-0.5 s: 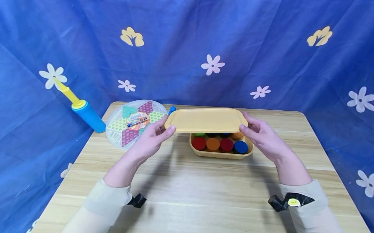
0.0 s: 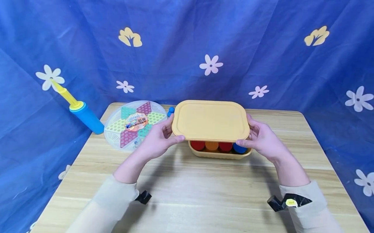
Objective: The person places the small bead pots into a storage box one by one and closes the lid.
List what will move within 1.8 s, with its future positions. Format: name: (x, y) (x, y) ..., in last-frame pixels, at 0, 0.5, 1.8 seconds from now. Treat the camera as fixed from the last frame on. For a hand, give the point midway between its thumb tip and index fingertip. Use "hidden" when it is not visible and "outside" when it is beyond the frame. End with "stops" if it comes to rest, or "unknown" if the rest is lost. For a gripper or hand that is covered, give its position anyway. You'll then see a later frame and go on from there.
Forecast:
yellow storage box lid: (211, 120) (215, 121) (220, 134)
left hand: (170, 125) (179, 126) (186, 139)
right hand: (229, 128) (231, 129) (235, 144)

